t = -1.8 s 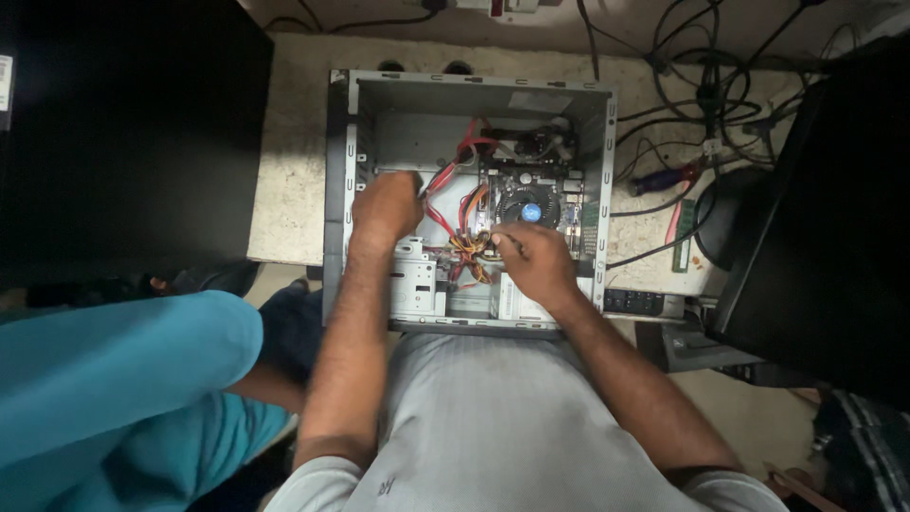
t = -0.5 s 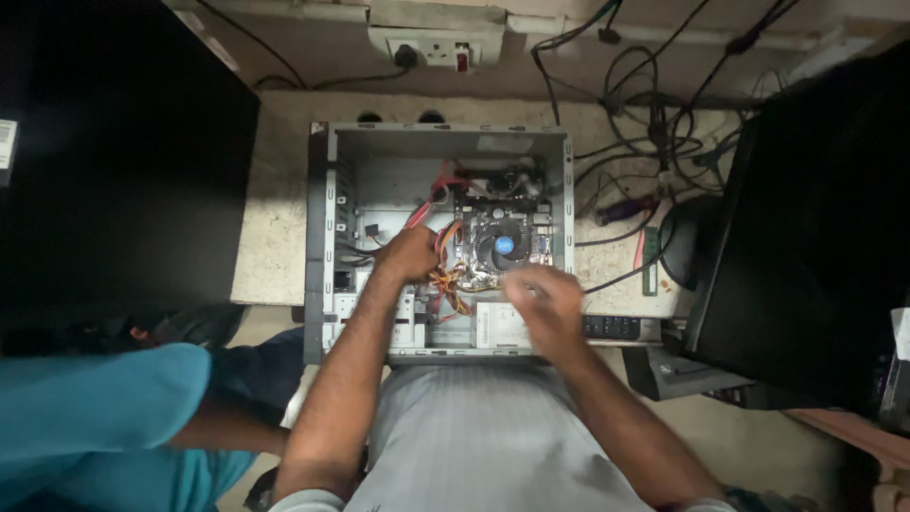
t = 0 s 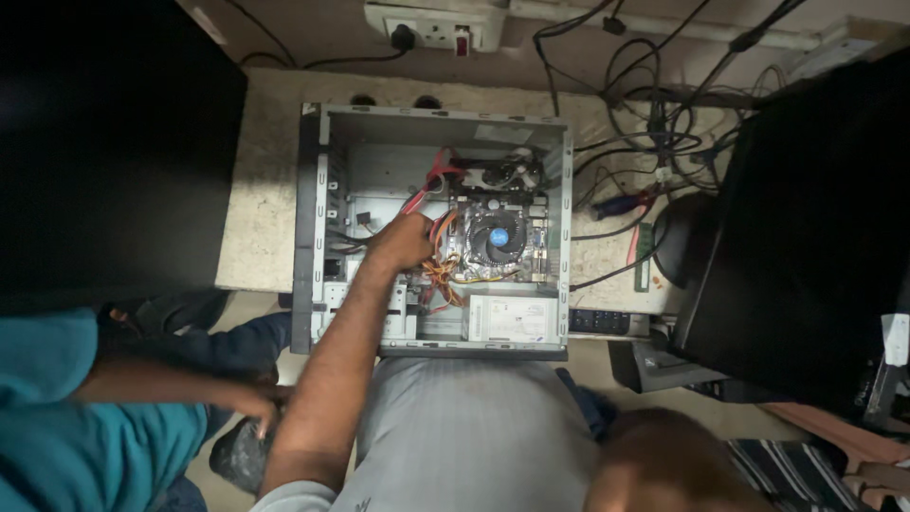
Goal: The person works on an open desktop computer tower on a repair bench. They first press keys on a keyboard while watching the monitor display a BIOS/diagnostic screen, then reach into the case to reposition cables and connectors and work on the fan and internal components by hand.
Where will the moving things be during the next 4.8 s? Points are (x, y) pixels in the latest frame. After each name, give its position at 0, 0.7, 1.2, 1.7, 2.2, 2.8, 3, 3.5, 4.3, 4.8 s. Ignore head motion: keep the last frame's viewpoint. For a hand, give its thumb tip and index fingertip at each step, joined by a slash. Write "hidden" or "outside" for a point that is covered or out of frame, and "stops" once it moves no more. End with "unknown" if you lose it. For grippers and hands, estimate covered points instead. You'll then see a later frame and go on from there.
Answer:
red SATA cables: (417, 201) (416, 199) (416, 198) (416, 197) (416, 198) (418, 197) (430, 186) (414, 207) (449, 209) (446, 177)
left hand: (430, 247)/(432, 241) (440, 245)/(437, 238) (434, 238)/(433, 234) (433, 239)/(435, 229) (438, 243)/(435, 235) (427, 236)/(423, 227) (426, 213)/(421, 206) (507, 204)/(504, 186) (464, 155)/(463, 144) (449, 155)/(452, 149)

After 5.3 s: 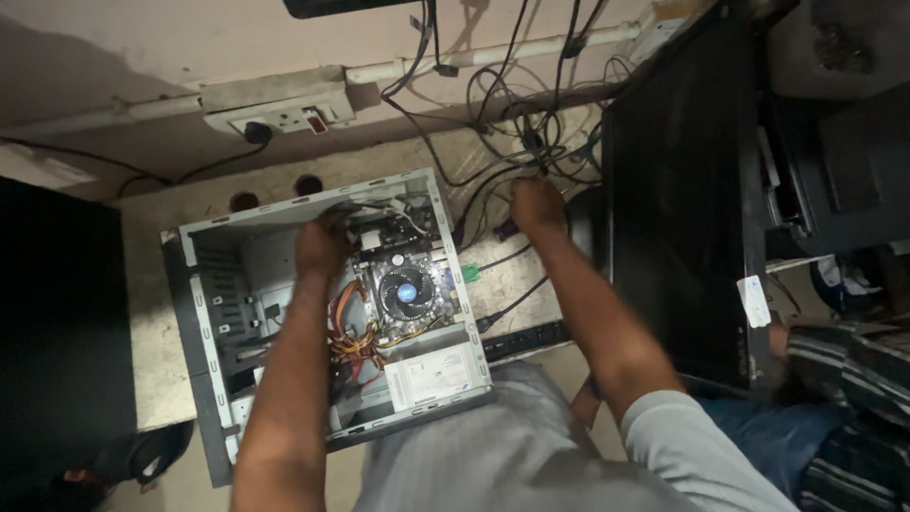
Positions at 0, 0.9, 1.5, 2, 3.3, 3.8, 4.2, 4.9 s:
red SATA cables: hidden hidden hidden (357, 277) (311, 287) stops
left hand: (351, 227)/(349, 215) (358, 234)/(350, 215) (347, 228)/(347, 218) (358, 233)/(357, 225) (426, 305)/(423, 265) (415, 287)/(417, 249) (422, 266)/(411, 259) (416, 262)/(410, 256)
right hand: (516, 198)/(515, 196) (538, 375)/(526, 360) (501, 280)/(511, 281) (493, 242)/(484, 241) (443, 221)/(438, 218) (450, 218)/(439, 220) (459, 213)/(457, 210) (413, 272)/(403, 248)

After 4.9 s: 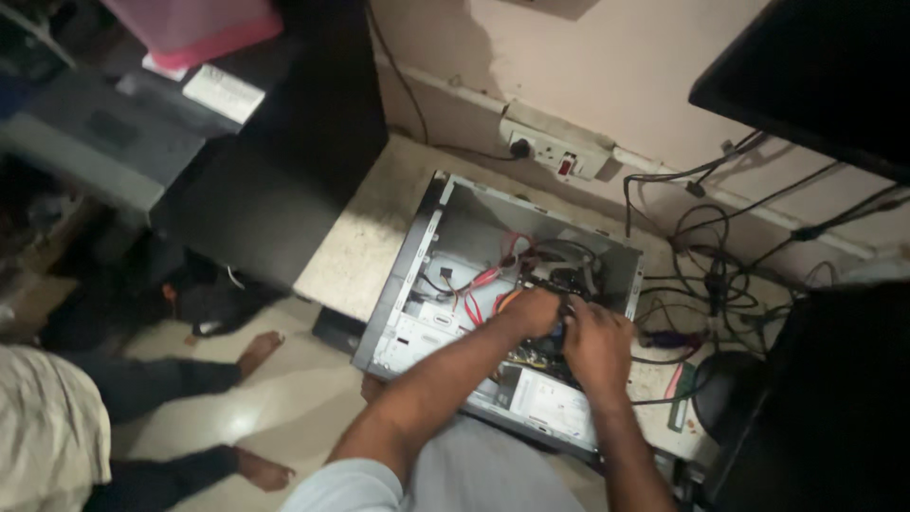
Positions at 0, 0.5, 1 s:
right hand: (573, 323)/(578, 300) (557, 341)/(567, 283) (558, 336)/(564, 309)

